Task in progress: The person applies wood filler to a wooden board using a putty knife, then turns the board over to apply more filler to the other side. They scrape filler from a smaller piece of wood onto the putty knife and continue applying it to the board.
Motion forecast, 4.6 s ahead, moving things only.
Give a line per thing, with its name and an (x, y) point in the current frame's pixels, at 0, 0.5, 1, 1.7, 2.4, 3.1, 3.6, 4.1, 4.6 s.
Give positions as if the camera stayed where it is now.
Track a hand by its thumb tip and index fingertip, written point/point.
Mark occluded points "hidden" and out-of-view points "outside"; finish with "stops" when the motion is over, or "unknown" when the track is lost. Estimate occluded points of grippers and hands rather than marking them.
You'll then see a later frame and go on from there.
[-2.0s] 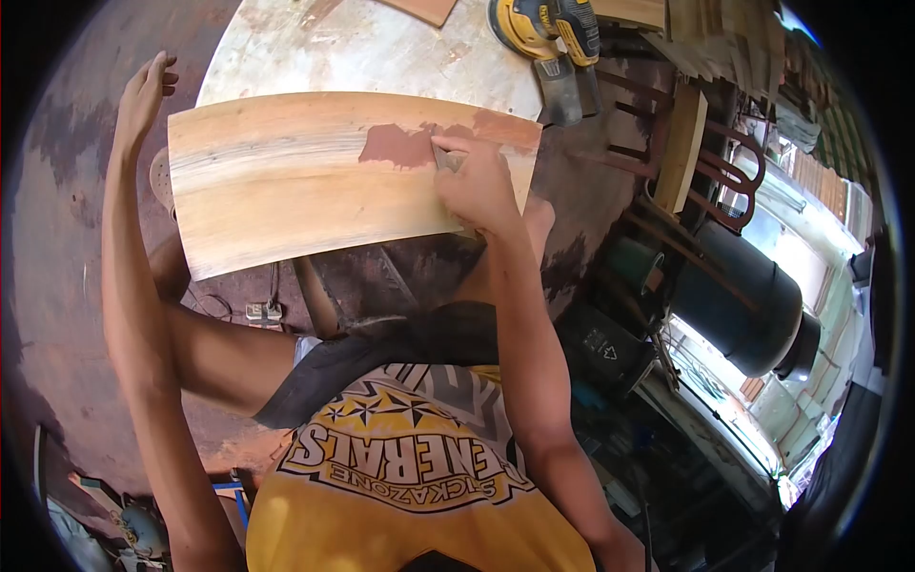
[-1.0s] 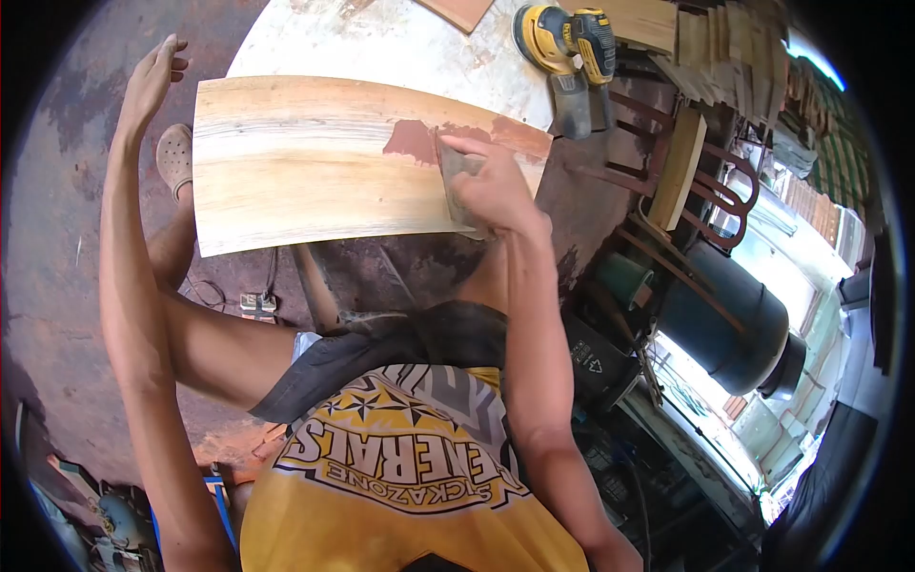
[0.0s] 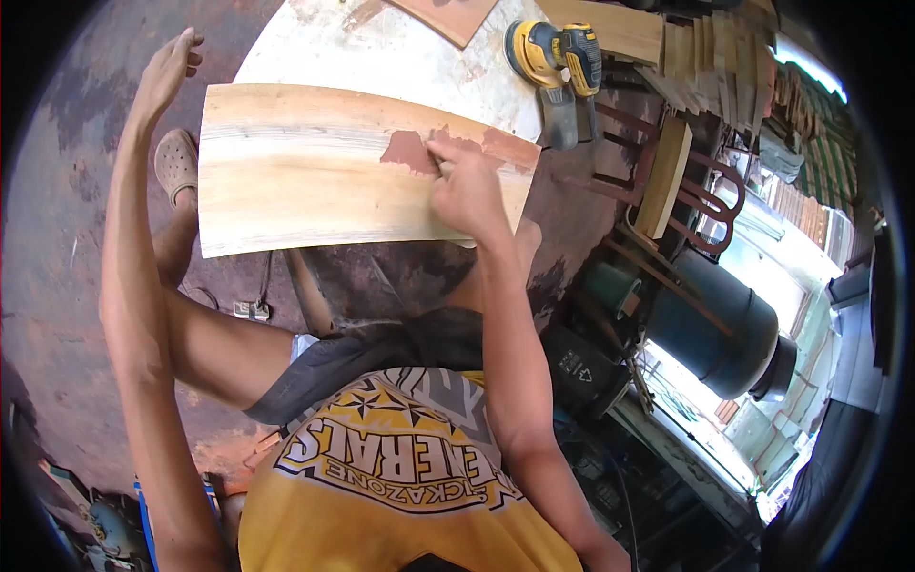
wide metal putty knife: (439, 164) (431, 139) (418, 187) (443, 152) (415, 189) (418, 190) (400, 171) (413, 153) (458, 155)
left hand: (187, 29)/(195, 35) (201, 19)/(209, 28) (183, 24)/(193, 32) (194, 24)/(200, 31) (215, 25)/(211, 28) (203, 22)/(204, 25) (187, 28)/(190, 31) (198, 25)/(200, 27) (225, 22)/(221, 31)
right hand: (447, 172)/(432, 138) (450, 157)/(426, 125) (440, 180)/(408, 155) (453, 167)/(426, 123) (437, 207)/(404, 169) (440, 201)/(400, 168) (425, 180)/(383, 146) (439, 164)/(404, 132) (471, 183)/(451, 137)

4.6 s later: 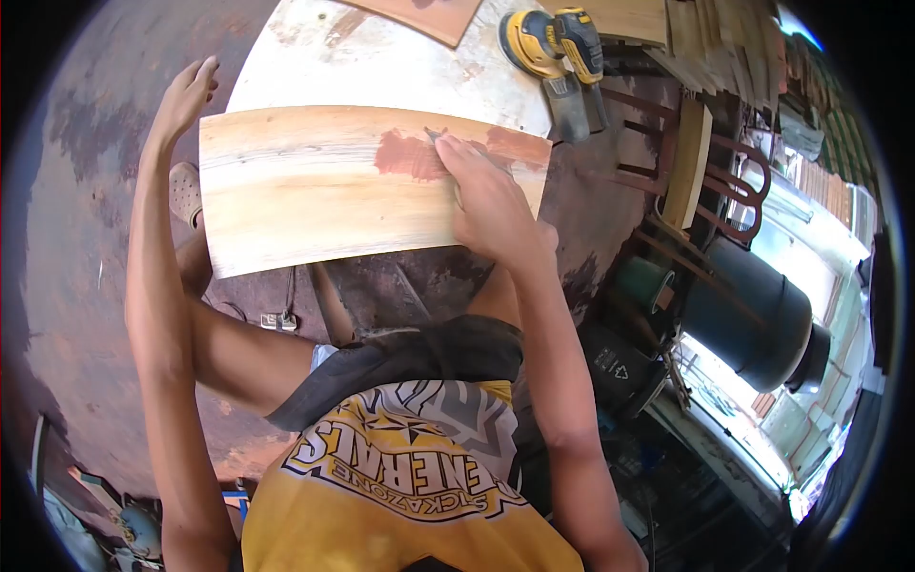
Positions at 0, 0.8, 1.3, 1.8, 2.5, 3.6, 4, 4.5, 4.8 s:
wide metal putty knife: (452, 160) (480, 166) (500, 160) (504, 140) (490, 174) (463, 163) (496, 174) (468, 172) (434, 200)
left hand: (212, 54)/(212, 62) (235, 44)/(234, 53) (238, 40)/(228, 44) (237, 43)/(232, 48) (229, 38)/(227, 46) (212, 57)/(208, 64) (218, 53)/(213, 67) (207, 60)/(204, 69) (201, 54)/(198, 59)
right hand: (469, 188)/(443, 142) (456, 196)/(433, 155) (466, 187)/(451, 149) (474, 168)/(464, 129) (478, 196)/(456, 159) (439, 194)/(420, 148) (466, 198)/(444, 158) (457, 199)/(434, 157) (455, 223)/(423, 183)

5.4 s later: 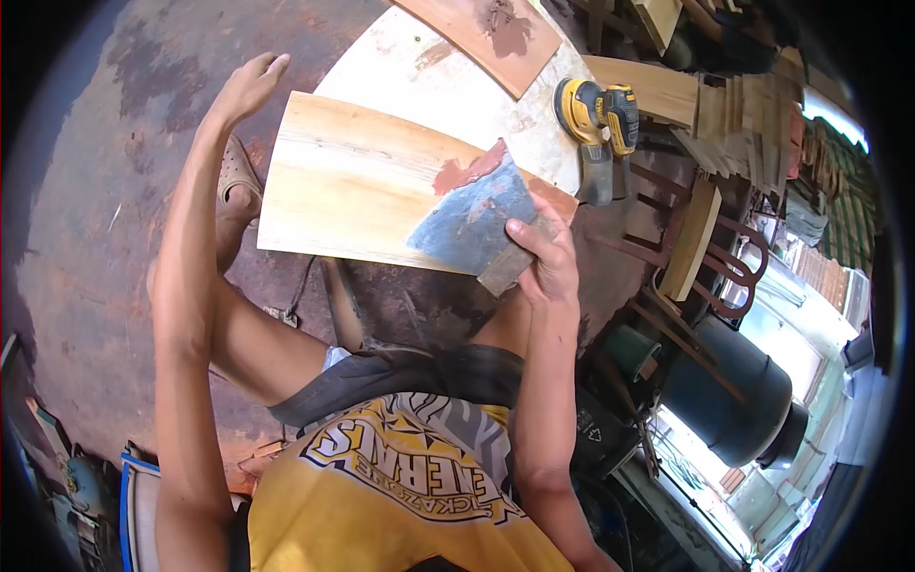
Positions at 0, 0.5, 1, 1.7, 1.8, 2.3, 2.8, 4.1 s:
wide metal putty knife: (475, 222) (466, 178) (474, 180) (568, 183) (570, 173) (657, 231) (723, 410) (668, 399)
small wooden board with a mound of filler: (486, 29) (486, 29) (486, 29) (486, 29) (486, 29) outside (642, 414) (643, 498)
left hand: (285, 52)/(275, 55) (277, 56)/(269, 54) (288, 38)/(280, 43) (339, 5)/(337, 22) (383, 2)/(368, 18) outside (603, 249)/(609, 233) (692, 327)/(627, 265)
right hand: (513, 220)/(507, 187) (437, 205)/(435, 171) (446, 203)/(436, 175) (598, 188)/(585, 150) (598, 181)/(595, 143) (657, 257)/(668, 222) (706, 401)/(735, 424) (653, 412)/(666, 409)

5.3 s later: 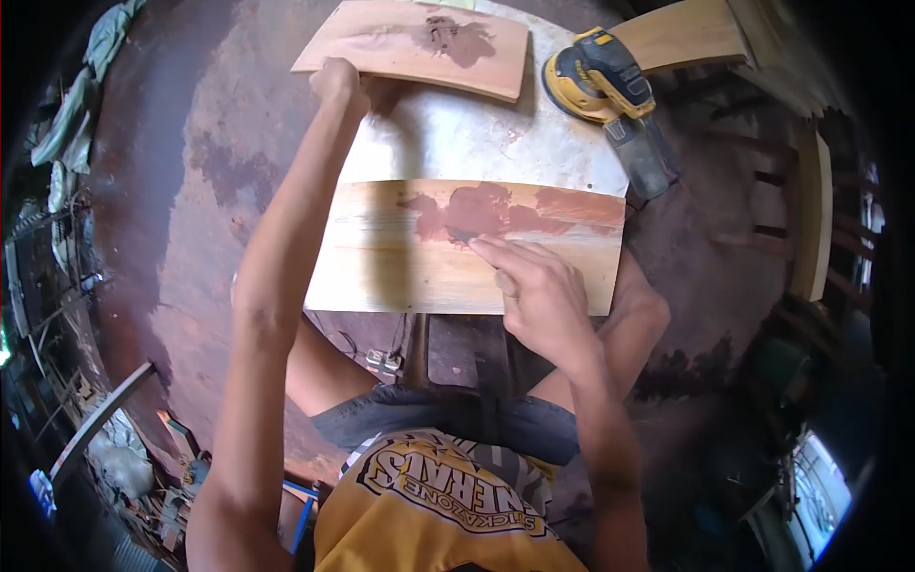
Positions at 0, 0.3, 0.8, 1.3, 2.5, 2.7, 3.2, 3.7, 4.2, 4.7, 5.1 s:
wide metal putty knife: (489, 249) (455, 220) (414, 198) (433, 215) (392, 217) (383, 205) (386, 204) (385, 211) (361, 214) (343, 220) (341, 225)
small wooden board with a mound of filler: (417, 46) (408, 77) stops
left hand: (329, 58)/(335, 56) (281, 106)/(287, 114) (285, 130)/(285, 132) (290, 118)/(290, 117) (263, 110)/(267, 118) (263, 112)/(265, 119) (267, 116)/(271, 121) (258, 121)/(262, 126) (262, 117)/(266, 117) (273, 126)/(276, 123) (273, 132)/(276, 130)
right hand: (511, 272)/(481, 240) (481, 238)/(456, 208) (431, 216)/(413, 191) (420, 248)/(403, 218) (393, 241)/(378, 220) (398, 220)/(380, 197) (389, 239)/(369, 210) (377, 240)/(364, 218) (374, 231)/(357, 206) (346, 251)/(322, 220) (337, 260)/(322, 229)

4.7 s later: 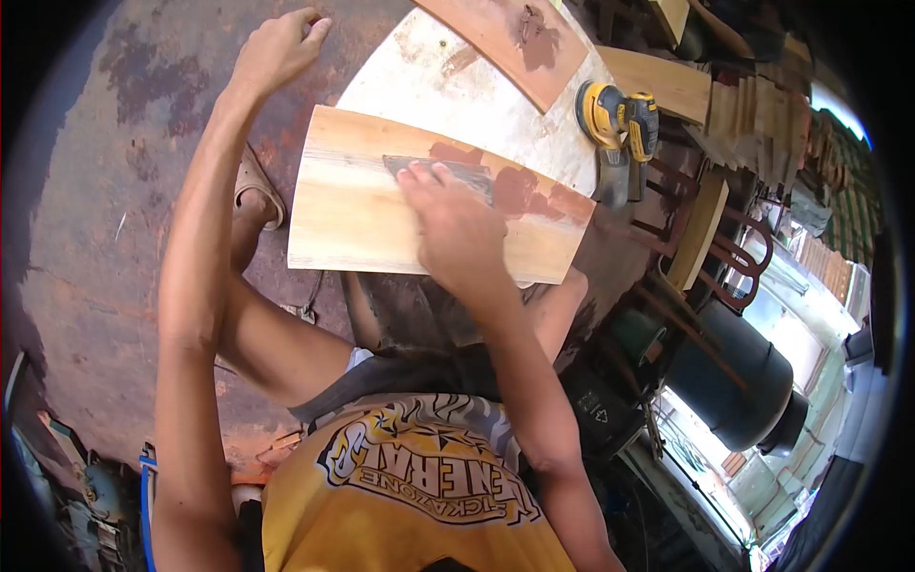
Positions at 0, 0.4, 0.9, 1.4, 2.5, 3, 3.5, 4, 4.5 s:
wide metal putty knife: (443, 176) (437, 180) (571, 60) (540, 52) (393, 201) (381, 197) (427, 180) (395, 202) (372, 152)
left hand: (325, 18)/(313, 16) (324, 26)/(311, 25) (333, 32)/(322, 30) (340, 36)/(329, 31) (296, 54)/(285, 50) (286, 66)/(277, 59) (287, 62)/(275, 58) (291, 59)/(281, 55) (281, 61)/(272, 56)
right hand: (434, 211)/(409, 167) (415, 218)/(404, 177) (586, 80)/(567, 41) (554, 67)/(540, 42) (365, 237)/(356, 199) (373, 233)/(351, 201) (407, 218)/(394, 178) (424, 220)/(394, 195) (355, 188)/(326, 152)

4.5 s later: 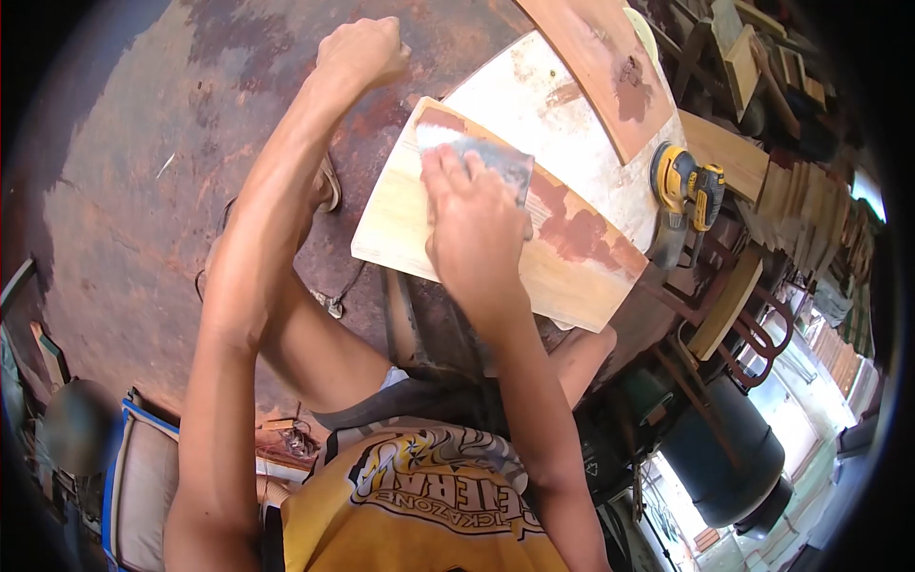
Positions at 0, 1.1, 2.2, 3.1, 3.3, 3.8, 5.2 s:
wide metal putty knife: (483, 162) (470, 161) (471, 166) (584, 354) (568, 363) (610, 366) (643, 399)
left hand: (397, 41)/(385, 34) (397, 41)/(385, 34) (407, 59)/(385, 47) (292, 168)/(292, 145) (338, 276)/(320, 246) (505, 363)/(533, 338) (615, 341)/(633, 325)
right hand: (456, 193)/(436, 148) (447, 189)/(439, 145) (494, 203)/(471, 152) (594, 370)/(582, 343) (568, 383)/(564, 357) (610, 382)/(622, 358) (637, 408)/(652, 391)

